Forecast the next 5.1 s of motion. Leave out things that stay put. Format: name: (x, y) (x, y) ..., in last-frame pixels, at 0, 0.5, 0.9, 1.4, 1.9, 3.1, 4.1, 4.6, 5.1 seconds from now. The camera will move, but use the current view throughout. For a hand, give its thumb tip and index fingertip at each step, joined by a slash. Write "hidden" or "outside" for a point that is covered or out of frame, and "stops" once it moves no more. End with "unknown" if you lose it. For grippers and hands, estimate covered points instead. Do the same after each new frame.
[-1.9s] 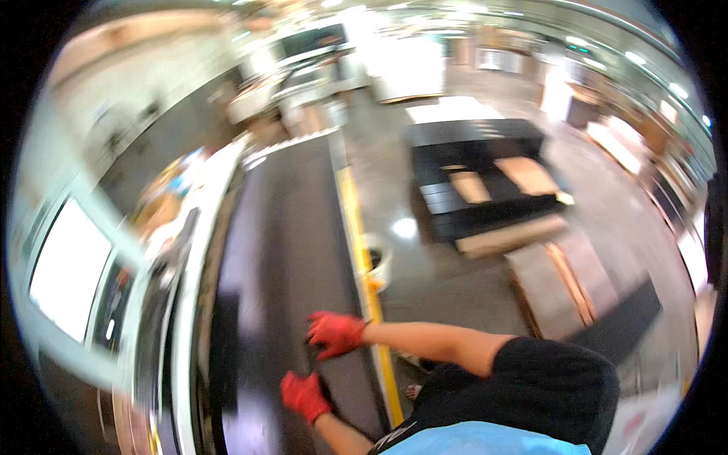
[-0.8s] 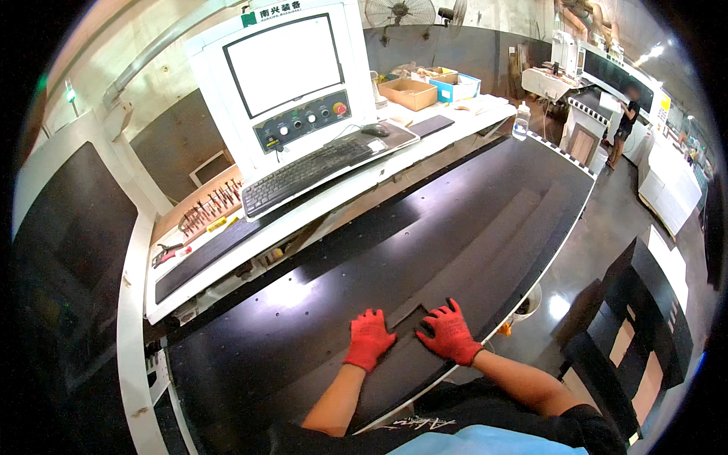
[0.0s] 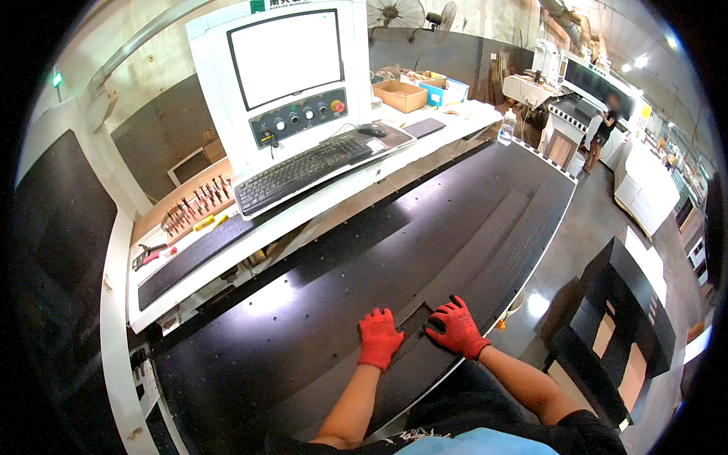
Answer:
long black panel with rectangular cutout: (413, 317) (413, 317) (413, 317) (396, 316) (404, 316) stops
long black wood-grain panel: (435, 347) (435, 343) (433, 346) (423, 350) (425, 357) (426, 360) (418, 364) (427, 359) (452, 341)
left hand: (401, 334)/(385, 317) (400, 332)/(385, 313) (399, 332)/(384, 317) (379, 325)/(364, 310) (369, 375)/(347, 347) (338, 425)/(300, 383) (352, 446)/(331, 403) (351, 450)/(344, 406) (404, 422)/(390, 372)
right hand: (426, 332)/(431, 319) (426, 331)/(431, 318) (425, 333)/(430, 319) (420, 332)/(426, 319) (442, 329)/(440, 311) (466, 319)/(441, 283) (480, 337)/(450, 309) (480, 339)/(450, 316) (476, 341)/(449, 317)

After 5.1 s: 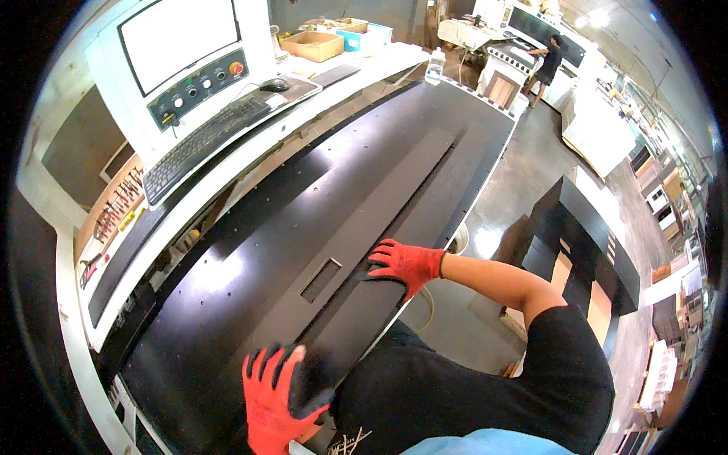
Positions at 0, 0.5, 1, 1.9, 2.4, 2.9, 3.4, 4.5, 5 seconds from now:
left hand: (329, 404)/(297, 355) outside/(371, 424) outside/(368, 449) outside outside outside outside/(248, 451) (258, 433)/(273, 391) outside/(349, 439)
right hand: (406, 299)/(368, 277) (389, 281)/(351, 251) (250, 373)/(175, 366) (278, 415)/(219, 391) (358, 279)/(346, 252) (370, 286)/(364, 262) (377, 283)/(373, 260) (377, 264)/(374, 246) (373, 266)/(374, 251)

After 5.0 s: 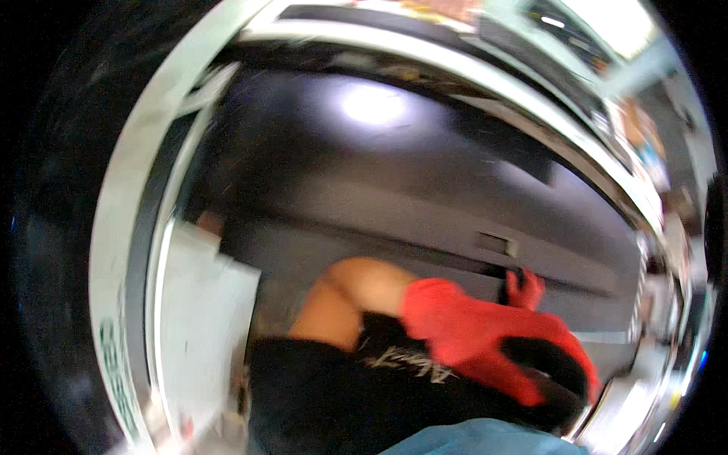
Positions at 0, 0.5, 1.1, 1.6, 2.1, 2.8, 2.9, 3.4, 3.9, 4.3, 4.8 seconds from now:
left hand: (504, 427)/(584, 406) (501, 372)/(526, 366) (516, 365)/(524, 357) (511, 355)/(522, 348) (507, 349)/(519, 342) (492, 336)/(510, 324) (488, 334)/(508, 321) unknown
right hand: (508, 276)/(519, 271) (496, 265)/(506, 263) (494, 265)/(503, 262) (493, 263)/(502, 261) (494, 264)/(503, 262) (493, 264)/(502, 262) (494, 263)/(504, 262) (494, 265)/(505, 264) (501, 267)/(518, 257) (485, 267)/(501, 253) (489, 274)/(502, 259)

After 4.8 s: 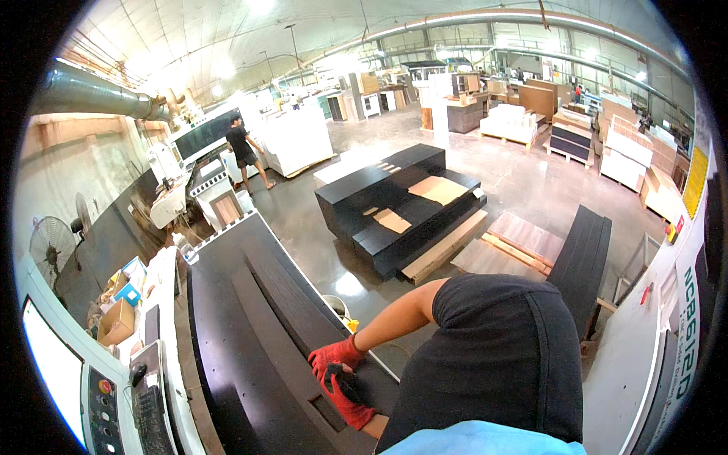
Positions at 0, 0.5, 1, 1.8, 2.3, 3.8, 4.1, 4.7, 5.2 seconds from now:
right hand: (342, 379)/(323, 382) (341, 378)/(325, 379) (345, 374)/(330, 373) (338, 382)/(323, 379) (337, 384)/(323, 378) (341, 395)/(333, 388) (340, 396)/(333, 389) (306, 382)/(293, 377) (322, 405)/(308, 404)

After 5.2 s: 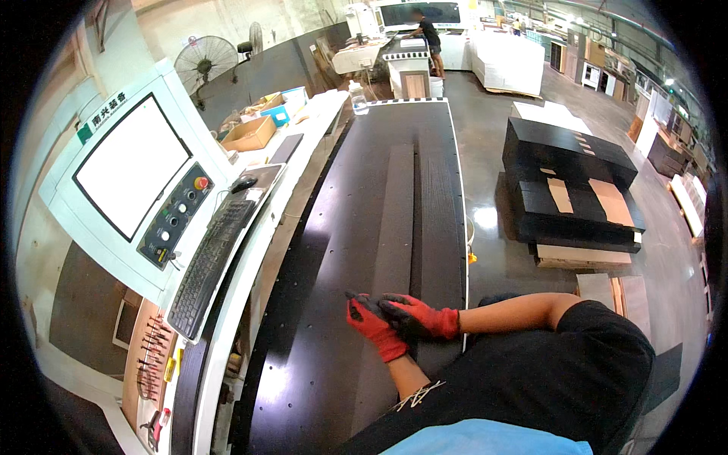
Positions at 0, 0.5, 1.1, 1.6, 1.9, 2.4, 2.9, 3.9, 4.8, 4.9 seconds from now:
left hand: (359, 295)/(367, 298) (358, 290)/(366, 295) (361, 286)/(367, 300) (361, 285)/(367, 302) (362, 284)/(369, 300) (363, 284)/(370, 299) (360, 289)/(361, 288) (423, 289)/(406, 285) (425, 287)/(406, 282) (418, 291)/(396, 286)
right hand: (388, 314)/(376, 303) (403, 315)/(384, 302) (403, 314)/(384, 304) (401, 310)/(384, 303) (402, 313)/(384, 302) (403, 318)/(385, 302) (414, 308)/(398, 296) (427, 295)/(417, 283) (431, 297)/(412, 280) (442, 307)/(412, 282)

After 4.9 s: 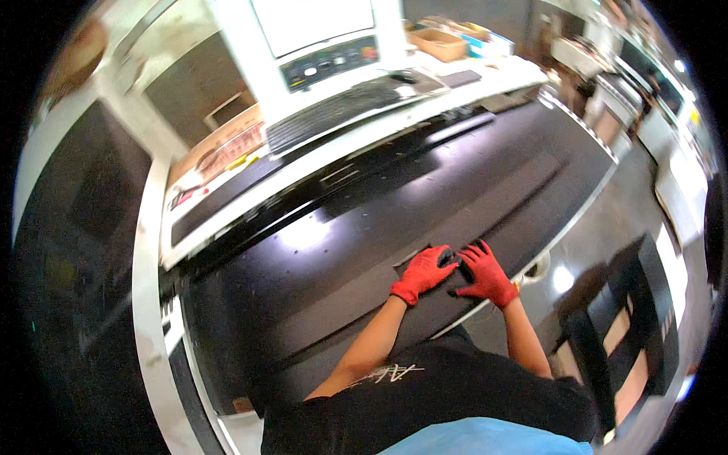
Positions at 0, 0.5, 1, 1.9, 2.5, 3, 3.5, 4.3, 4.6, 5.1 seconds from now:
long black panel with faint rectangular groove: (339, 175) (335, 177) (365, 223) (379, 251) stops
long black panel with pale rectangular outline: hidden hidden (336, 180) (342, 184) (331, 215) (309, 195) (298, 205) (284, 217) (288, 215) (283, 211)
left hand: (453, 265)/(444, 246) (344, 185)/(320, 171) (364, 237)/(346, 218) (318, 218)/(305, 189) (303, 261)/(297, 233) (276, 240)/(254, 224) (267, 234)/(250, 253) (248, 242)/(230, 261) (234, 249)/(219, 270) (226, 252)/(212, 274)
right hand: (456, 292)/(456, 255) (475, 311)/(458, 269) (460, 291)/(440, 258) (349, 238)/(339, 212) (374, 216)/(362, 199) (349, 196)/(342, 185) (382, 165)/(387, 155) (455, 123)/(462, 120) (453, 111)/(459, 114) (412, 155)/(419, 136)

